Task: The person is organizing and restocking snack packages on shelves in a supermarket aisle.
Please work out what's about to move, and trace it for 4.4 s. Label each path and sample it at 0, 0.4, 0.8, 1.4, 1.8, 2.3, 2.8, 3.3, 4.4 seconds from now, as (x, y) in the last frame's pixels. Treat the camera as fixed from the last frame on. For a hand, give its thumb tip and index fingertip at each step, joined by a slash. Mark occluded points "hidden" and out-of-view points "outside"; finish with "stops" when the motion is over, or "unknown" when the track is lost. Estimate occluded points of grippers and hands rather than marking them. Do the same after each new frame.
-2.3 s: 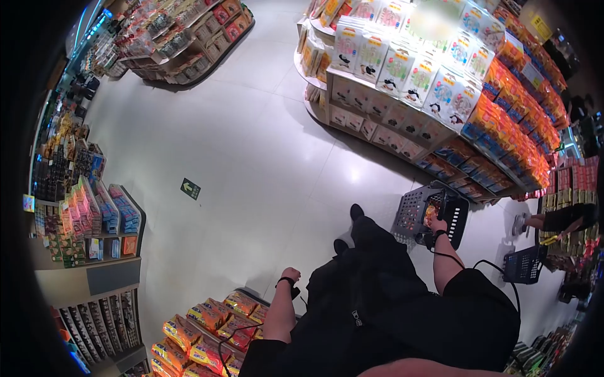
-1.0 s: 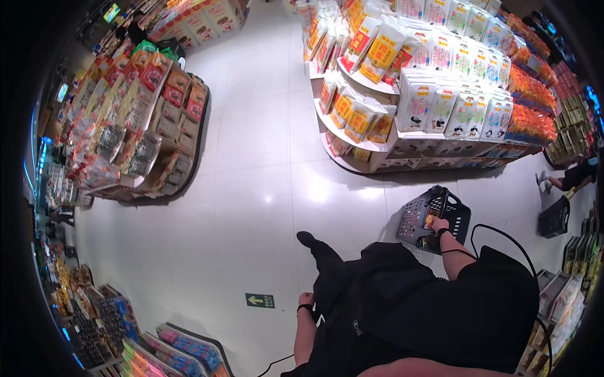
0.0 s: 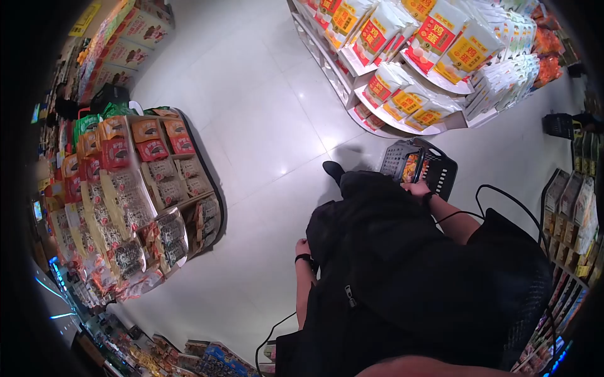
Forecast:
dark plastic shopping basket: (420, 170) (382, 156) (363, 150) (362, 127) stops
white noodle pack with yellow label: (345, 19) (345, 19) (345, 19) (345, 19) (346, 17) outside outside outside (347, 20)
left hand: (308, 238)/(307, 240) (257, 192)/(258, 195) (207, 148)/(208, 150) (232, 83)/(232, 85) (260, 21)/(261, 24) outside outside outside outside
right hand: (402, 183)/(402, 184) (362, 168)/(363, 173) (345, 153)/(354, 153) (335, 51)/(347, 52) (346, 21)/(358, 23) outside outside outside (348, 21)/(355, 20)

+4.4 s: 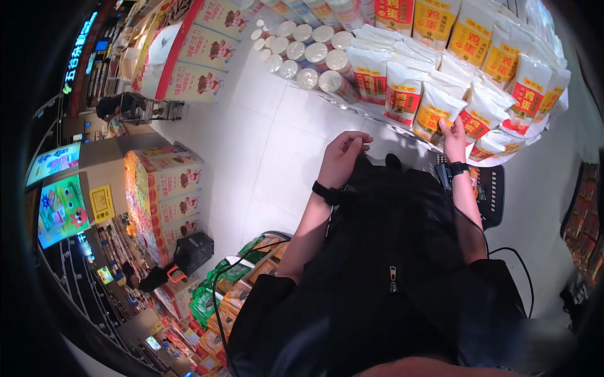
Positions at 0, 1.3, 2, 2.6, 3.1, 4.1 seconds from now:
left hand: (359, 138)/(367, 136) (358, 134)/(367, 136) (356, 146)/(365, 145) (343, 150)/(352, 149) (344, 147)/(353, 145) (394, 133)/(401, 135)
right hand: (441, 119)/(444, 112) (433, 128)/(434, 128) (404, 88)/(402, 75) (389, 58)/(391, 54) (396, 51)/(397, 49) (495, 118)/(503, 118)

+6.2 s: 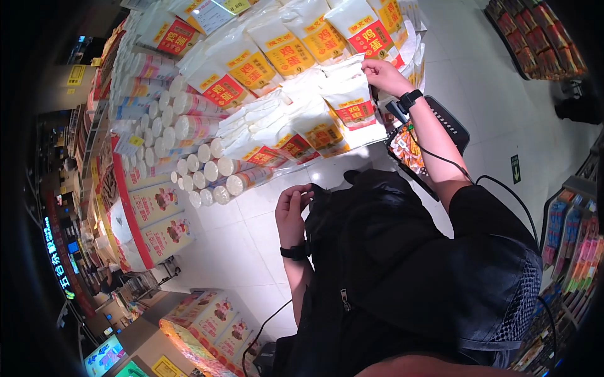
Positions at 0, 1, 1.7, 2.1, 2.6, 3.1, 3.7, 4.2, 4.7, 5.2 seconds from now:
right hand: (364, 75)/(356, 70) (362, 64)/(371, 66) (331, 78)/(330, 72) (328, 80)/(329, 74) (333, 77)/(338, 72) (330, 73)/(333, 68) (320, 66)/(321, 60) (324, 65)/(328, 65) (323, 67)/(325, 65) (324, 59)/(324, 57)

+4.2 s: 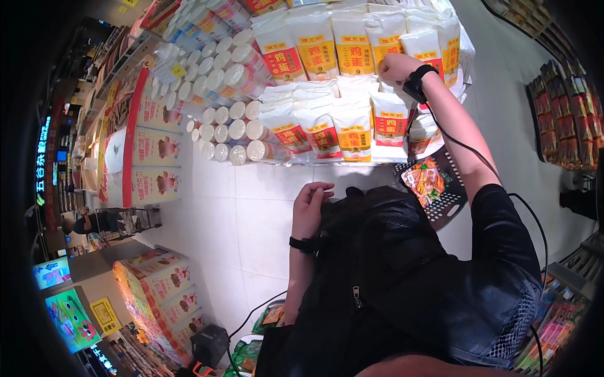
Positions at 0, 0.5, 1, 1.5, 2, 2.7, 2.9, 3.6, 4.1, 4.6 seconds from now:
dark plastic shopping basket: (432, 187) (432, 187) (432, 187) (432, 187) (432, 187) (456, 185) (462, 192) (457, 196) (476, 191) (504, 161)
left hand: (320, 188)/(326, 185) (319, 190)/(324, 186) (311, 193)/(317, 189) (313, 192)/(319, 189) (306, 196)/(312, 194) (366, 197)/(366, 196) (368, 203)/(368, 203) (363, 277)/(365, 275) (410, 257)/(410, 254) (505, 215)/(505, 212)
right hand: (384, 76)/(386, 78) (382, 78)/(384, 77) (386, 71)/(386, 70) (387, 70)/(386, 66) (435, 136)/(435, 136) (425, 207)/(425, 213) (433, 209)/(435, 214) (454, 214)/(458, 212) (463, 214)/(466, 213) (489, 186)/(492, 184)

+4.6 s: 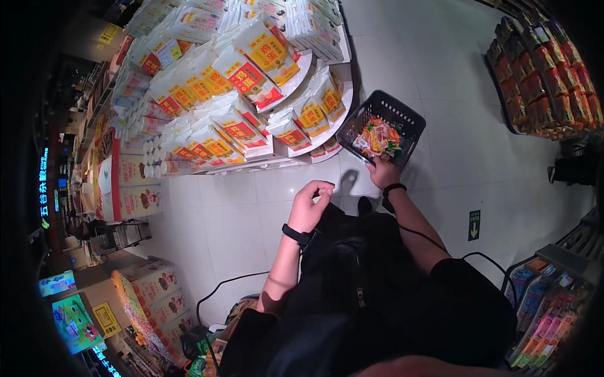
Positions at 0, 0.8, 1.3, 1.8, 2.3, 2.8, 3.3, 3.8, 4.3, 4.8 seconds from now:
dark plastic shopping basket: (381, 132) (391, 67) (400, 41) (417, 17) (414, 2) outside outside outside outside outside
left hand: (328, 193)/(330, 190) (367, 72)/(362, 71) (361, 42)/(356, 42) (392, 5)/(389, 4) outside outside outside outside outside outside
right hand: (368, 164)/(375, 161) (407, 87)/(416, 88) (411, 56)/(415, 56) (425, 33)/(423, 30) (431, 15)/(429, 14) outside outside outside outside outside

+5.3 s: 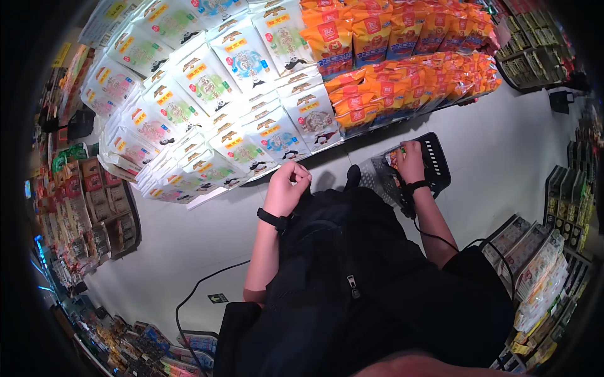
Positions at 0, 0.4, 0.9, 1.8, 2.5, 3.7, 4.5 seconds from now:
orange and blue lion pack: (382, 102) (377, 104) (353, 140) (346, 141) (332, 147) (379, 103) hidden
left hand: (310, 178)/(304, 177) (316, 177)/(312, 176) (332, 174)/(316, 138) (342, 146)/(343, 128) (298, 133)/(315, 135) (324, 114)/(326, 110) (273, 176)/(276, 172)
right hand: (398, 150)/(404, 142) (360, 116)/(361, 110) (369, 140)/(366, 135) (357, 181)/(354, 153) (352, 180)/(349, 152) (374, 121)/(377, 124) (339, 138)/(334, 128)

